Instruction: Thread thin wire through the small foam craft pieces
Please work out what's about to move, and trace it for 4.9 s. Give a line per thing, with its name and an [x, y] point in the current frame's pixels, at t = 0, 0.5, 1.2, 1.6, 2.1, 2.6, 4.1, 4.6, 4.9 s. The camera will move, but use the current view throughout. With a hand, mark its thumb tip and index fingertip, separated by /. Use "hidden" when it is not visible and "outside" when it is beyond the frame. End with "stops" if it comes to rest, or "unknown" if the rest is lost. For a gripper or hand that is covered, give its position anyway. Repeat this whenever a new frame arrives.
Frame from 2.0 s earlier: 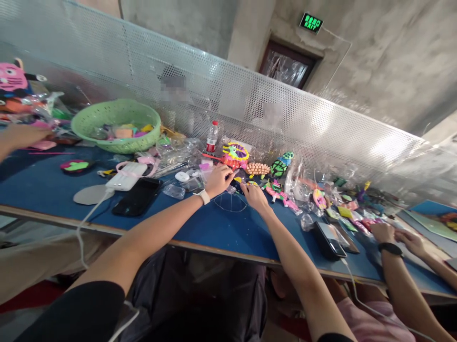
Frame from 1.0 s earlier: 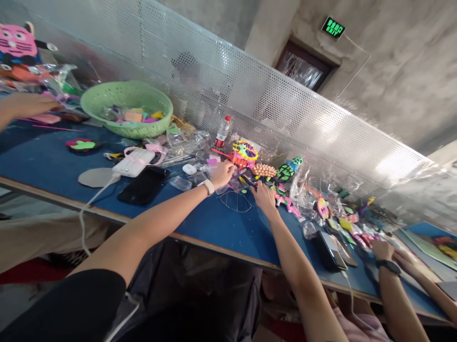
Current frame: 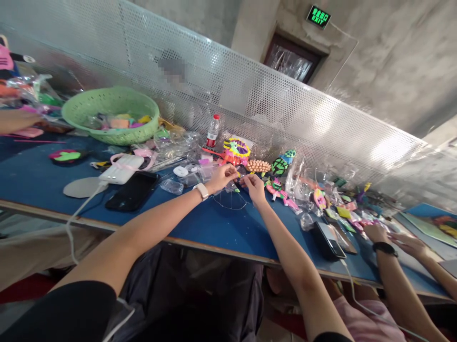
thin silver wire: [230, 200] [230, 200] [230, 201] [229, 201] [228, 202] [228, 202] [236, 175] stops
left hand: [241, 174]/[236, 175] [233, 166]/[229, 168] [242, 182]/[239, 181] [237, 180]/[234, 179] [235, 184]/[235, 183] [233, 181]/[234, 181] [234, 167]/[228, 171] [231, 161]/[230, 166] [233, 163]/[231, 165]
right hand: [242, 176]/[244, 179] [240, 179]/[243, 183] [238, 179]/[240, 183] [238, 181]/[240, 185] [157, 289]/[162, 303] [183, 304]/[168, 287] [244, 173]/[242, 175] [240, 175]/[248, 178] [242, 175]/[249, 176]

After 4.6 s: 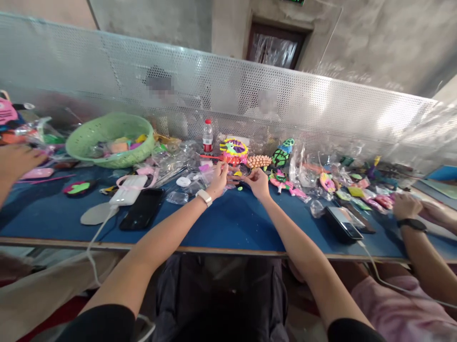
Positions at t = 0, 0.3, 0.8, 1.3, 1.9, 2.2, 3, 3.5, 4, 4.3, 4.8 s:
thin silver wire: [236, 176] [238, 174] [239, 175] [239, 173] [241, 170] [242, 168] [244, 169] [242, 169] [240, 168] [235, 167] [229, 161]
left hand: [229, 162]/[229, 167] [231, 163]/[230, 166] [237, 170]/[238, 170] [236, 168]/[237, 172] [234, 167]/[238, 168] [235, 168]/[242, 168] [238, 168]/[242, 169] [237, 166]/[242, 169] [232, 163]/[237, 166] [232, 162]/[235, 165] [222, 156]/[227, 159]
right hand: [240, 175]/[249, 176] [242, 174]/[250, 173] [242, 174]/[247, 174] [242, 173]/[247, 174] [248, 170]/[251, 167] [252, 167]/[253, 165] [251, 166]/[254, 165] [251, 168]/[254, 167] [248, 173]/[248, 168] [246, 189]/[247, 175] [245, 181]/[250, 172]

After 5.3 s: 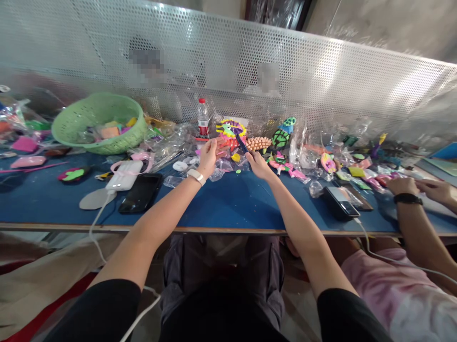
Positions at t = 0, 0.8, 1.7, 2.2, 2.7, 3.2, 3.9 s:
thin silver wire: [224, 141] [227, 141] [228, 142] [229, 141] [228, 139] [224, 137] [216, 128]
left hand: [215, 136]/[222, 139] [223, 140]/[229, 143] [224, 140]/[230, 144] [226, 142]/[232, 145] [226, 141]/[231, 146] [226, 142]/[231, 148] [220, 138]/[224, 145]

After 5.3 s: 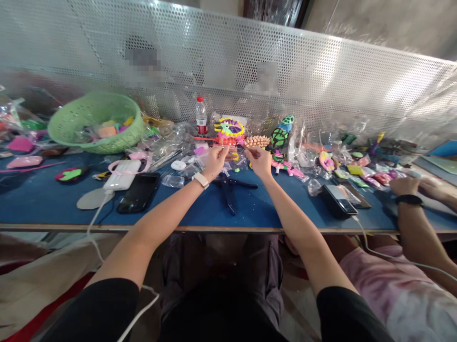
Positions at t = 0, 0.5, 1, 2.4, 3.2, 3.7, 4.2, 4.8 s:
small round multicolored foam piece: hidden [253, 165] [253, 165] [255, 164] [265, 152] [265, 149] [266, 138] [251, 147]
left hand: [231, 144]/[235, 149] [230, 143]/[235, 148] [234, 147]/[238, 152] [232, 148]/[235, 154] [232, 148]/[236, 155] [232, 149]/[235, 155] [234, 151]/[236, 159] [229, 149]/[233, 156]
right hand: [244, 149]/[244, 152] [249, 146]/[250, 152] [253, 151]/[250, 155] [254, 173]/[250, 162] [270, 146]/[270, 145] [270, 149]/[271, 147] [265, 140]/[267, 135] [251, 150]/[249, 143]

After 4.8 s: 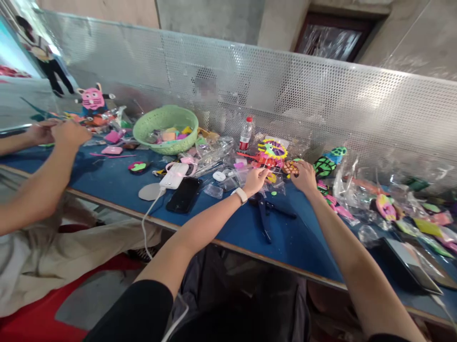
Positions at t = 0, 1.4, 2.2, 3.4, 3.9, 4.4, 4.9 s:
thin silver wire: [270, 169] [250, 159] [257, 157] [270, 166] [277, 166] stops
dark blue pliers: [265, 208] [288, 193] [290, 181] [279, 183] stops
left hand: [271, 168]/[273, 176] [250, 156]/[256, 161] [258, 154]/[261, 160] [263, 158]/[266, 166] [273, 163]/[274, 169] stops
right hand: [291, 173]/[290, 165] [297, 199]/[292, 195] [296, 186]/[292, 182] [279, 173]/[280, 173] [284, 167]/[280, 167] [291, 165]/[281, 165] [291, 166]/[284, 162]

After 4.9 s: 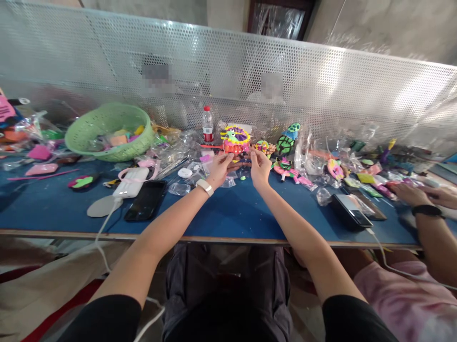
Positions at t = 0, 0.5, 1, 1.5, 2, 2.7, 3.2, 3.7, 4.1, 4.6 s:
thin silver wire: [242, 152] [243, 153] [242, 153] [243, 153] [243, 153] [240, 154] [230, 151] [239, 160] stops
left hand: [234, 153]/[236, 156] [236, 153]/[239, 157] [236, 153]/[240, 155] [237, 153]/[240, 157] [235, 152]/[232, 156] [234, 151]/[229, 152] [217, 140]/[211, 135] [236, 167]/[234, 168] [241, 166]/[238, 168] [226, 143]/[225, 141]
right hand: [251, 151]/[246, 149] [252, 150]/[249, 153] [250, 151]/[244, 151] [251, 150]/[246, 153] [254, 149]/[249, 153] [248, 150]/[245, 154] [239, 156]/[236, 160] [243, 155]/[239, 160] [244, 155]/[240, 158] [246, 156]/[247, 161]

